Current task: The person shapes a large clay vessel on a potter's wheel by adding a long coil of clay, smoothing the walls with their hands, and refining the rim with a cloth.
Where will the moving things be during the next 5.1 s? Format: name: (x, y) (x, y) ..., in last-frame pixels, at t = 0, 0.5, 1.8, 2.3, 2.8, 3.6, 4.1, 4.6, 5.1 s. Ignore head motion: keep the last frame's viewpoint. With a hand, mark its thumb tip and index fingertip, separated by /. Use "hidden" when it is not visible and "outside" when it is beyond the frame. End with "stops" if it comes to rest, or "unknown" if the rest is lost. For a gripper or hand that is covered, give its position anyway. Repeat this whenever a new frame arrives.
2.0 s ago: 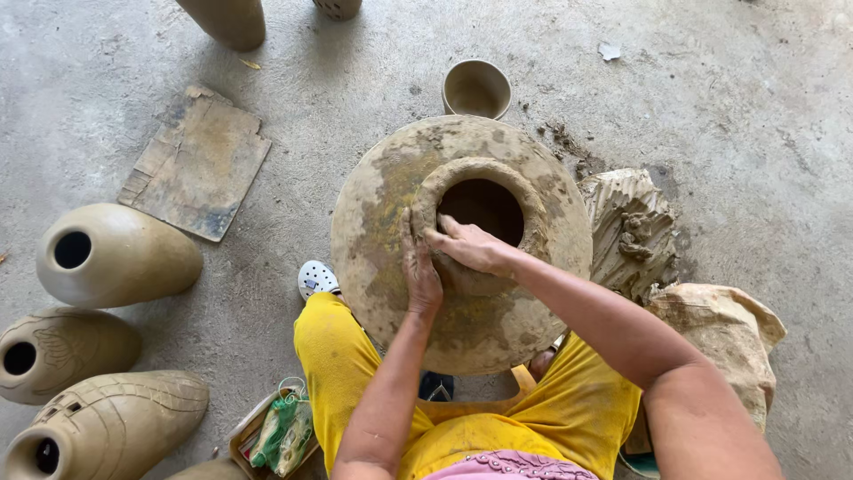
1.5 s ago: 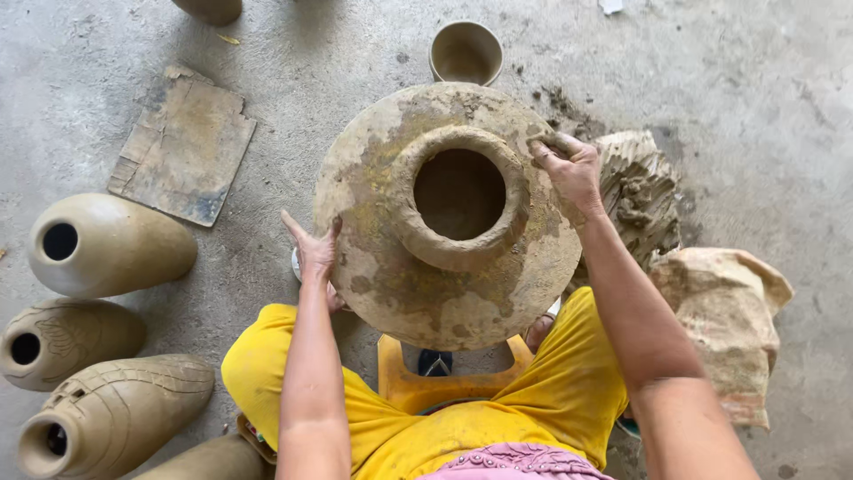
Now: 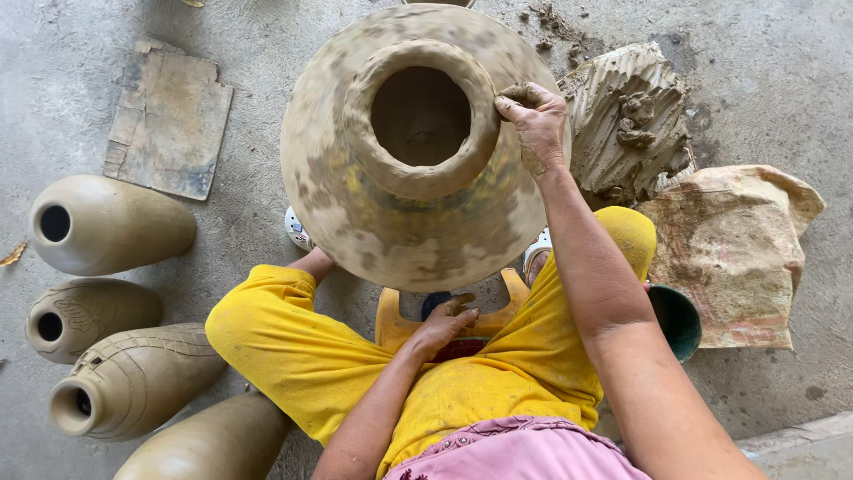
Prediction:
wide-mouthed wet clay vessel: (421, 119) (412, 117) (445, 128) stops
left hand: (477, 312)/(474, 296) (479, 312)/(475, 296) (482, 315)/(479, 292) (481, 315)/(477, 294) (469, 284)/(469, 250) (411, 228)/(408, 194) (456, 230)/(459, 207) (444, 233)/(442, 205) (357, 212)/(344, 177)
right hand: (499, 100)/(501, 95) (491, 106)/(494, 101) (728, 117)/(746, 110) (822, 98)/(838, 84) (708, 104)/(702, 95) (628, 276)/(639, 274) (581, 317)/(586, 316) (587, 317)/(618, 307) (589, 310)/(602, 300)

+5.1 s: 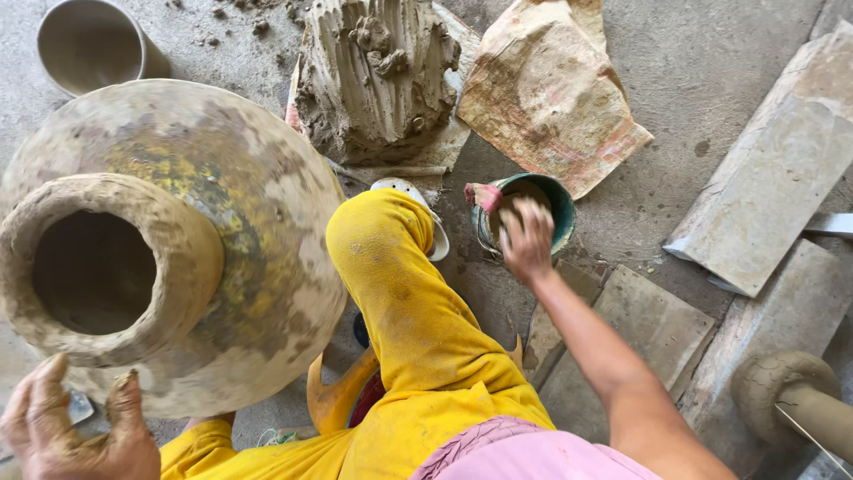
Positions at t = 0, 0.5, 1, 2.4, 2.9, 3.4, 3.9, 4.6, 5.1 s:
long flat red shaping tool: (485, 197) (466, 160) (521, 219) hidden hidden hidden (548, 232) (638, 287) hidden
left hand: (131, 384)/(69, 377) (150, 378)/(101, 362) (224, 292)/(190, 263) (476, 185)/(477, 131) (476, 185)/(480, 126) (476, 184)/(480, 124) (473, 198)/(476, 161) (565, 237)/(577, 228) (600, 223)/(627, 211)
right hand: (503, 232)/(507, 215) (488, 189)/(481, 164) (532, 225)/(504, 218) (511, 199)/(509, 202) (505, 203)/(503, 206) (505, 206)/(502, 208) (561, 201)/(564, 194) (559, 242)/(579, 247) (528, 238)/(521, 226)

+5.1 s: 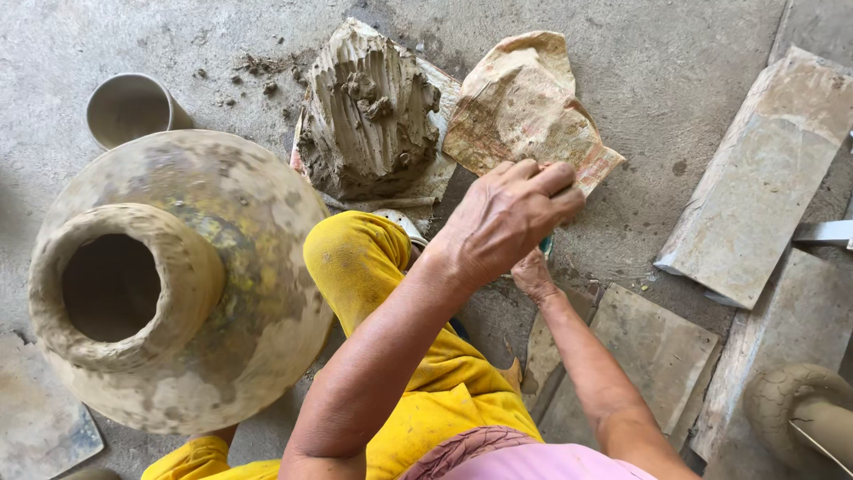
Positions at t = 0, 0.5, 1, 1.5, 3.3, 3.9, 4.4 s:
round potter's wheel: (181, 283) (181, 283) (181, 283) (181, 283) (223, 251) (210, 254) (230, 277)
long flat red shaping tool: hidden hidden hidden hidden (146, 72) (549, 172) (510, 202)
left hand: (544, 215)/(563, 202) (513, 246)/(527, 238) (507, 250)/(516, 243) (539, 238)/(556, 224) (220, 361)/(198, 389) (171, 376)/(133, 404) (178, 388)/(149, 394)
right hand: (512, 252)/(505, 242) (494, 269)/(487, 251) (488, 278)/(516, 235) (499, 270)/(492, 258) outside (553, 172)/(535, 167) (487, 252)/(490, 246)

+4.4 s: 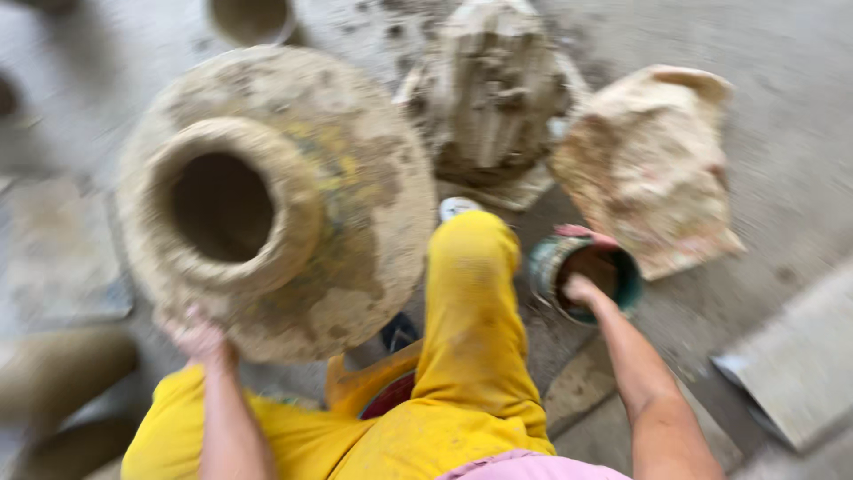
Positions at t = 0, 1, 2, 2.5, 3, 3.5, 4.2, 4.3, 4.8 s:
round potter's wheel: (277, 205) (316, 201) (273, 203) (273, 203) (305, 214) (315, 215) (288, 223) stops
wide-mouthed wet clay vessel: (224, 208) (224, 208) (271, 171) (270, 175) (278, 187) (268, 193) (267, 203) (269, 204) (255, 183)
left hand: (192, 297)/(160, 291) (173, 243)/(174, 241) (410, 351)/(420, 332) (391, 355)/(402, 341) (256, 316)/(243, 325) (218, 290)/(227, 294) (380, 321)/(383, 304) (386, 320)/(389, 303) (424, 337)/(428, 320)
right hand: (540, 276)/(544, 269) (286, 313)/(223, 294) (292, 129)/(258, 49) (293, 131)/(262, 52) (306, 132)/(272, 67) (299, 141)/(231, 69) (291, 134)/(198, 77) (295, 135)/(203, 76) (289, 114)/(192, 47)

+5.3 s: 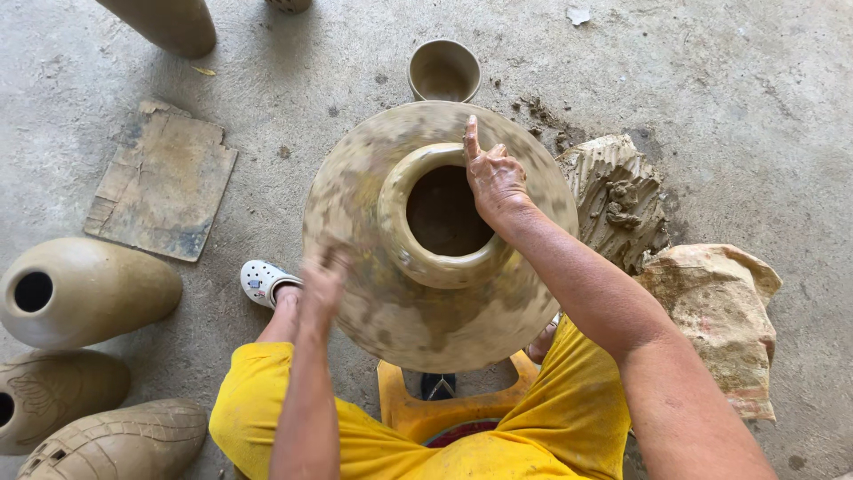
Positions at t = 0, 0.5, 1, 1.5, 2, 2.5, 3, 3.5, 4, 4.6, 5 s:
round potter's wheel: (440, 237) (437, 230) (440, 235) (437, 230) (432, 213) stops
wide-mouthed wet clay vessel: (448, 213) (444, 207) (451, 212) (443, 207) (440, 201) (447, 195) (438, 195) stops
long flat red shaping tool: hidden hidden hidden hidden (662, 357) (662, 357) (633, 344) (611, 334) (676, 354) (618, 378) (621, 382)
left hand: (348, 252)/(345, 256) (403, 336)/(377, 334) (395, 338)/(362, 336) (400, 342)/(400, 335) (481, 378)/(480, 367) (481, 376)/(478, 365) (450, 372)/(445, 357) (436, 373)/(426, 358) (439, 376)/(431, 360) (429, 383)/(419, 364) (436, 383)/(425, 369)
right hand: (495, 180)/(476, 116) (494, 173)/(473, 110) (497, 172)/(477, 110) (495, 180)/(484, 118) (487, 187)/(503, 127) (493, 182)/(515, 131) (625, 199)/(628, 203) (606, 332)/(611, 333) (668, 349)/(670, 328) (589, 387)/(571, 372) (600, 377)/(590, 364)

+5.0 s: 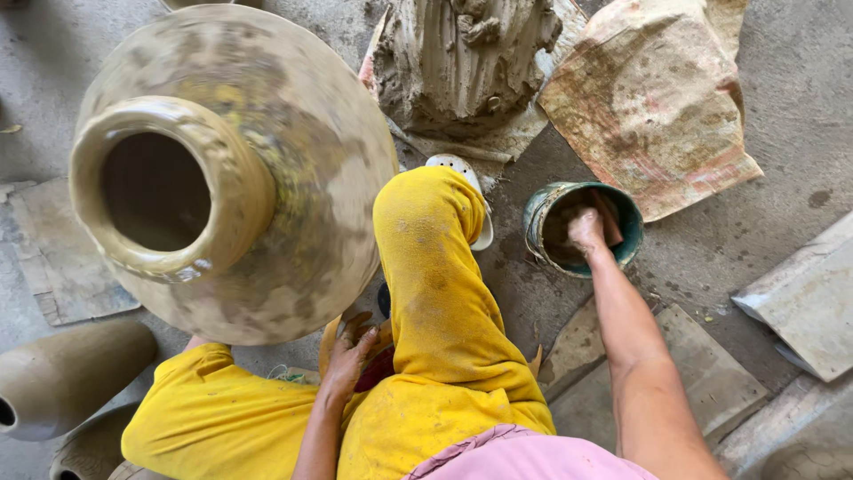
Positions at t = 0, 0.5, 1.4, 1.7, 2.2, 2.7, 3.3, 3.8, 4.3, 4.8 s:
round potter's wheel: (237, 176) (237, 176) (237, 176) (237, 176) (237, 176) (237, 176) (237, 176) (237, 176) (288, 150) (300, 152)
long flat red shaping tool: (604, 220) (599, 213) (573, 235) (589, 230) hidden hidden hidden (428, 171) outside hidden
left hand: (374, 329)/(370, 314) (370, 329)/(364, 312) (366, 341)/(366, 320) (452, 330)/(450, 293) (664, 265)/(675, 252) (728, 251)/(720, 247) (792, 119)/(806, 120) (103, 183)/outside (234, 292)/(201, 309) (203, 278)/(164, 303)
right hand: (583, 224)/(570, 214) (571, 209)/(565, 205) (583, 193)/(584, 203) (585, 223)/(602, 217) (627, 265)/(647, 274) (570, 251)/(580, 226) (611, 238)/(624, 217) (350, 28)/(326, 0) outside unknown

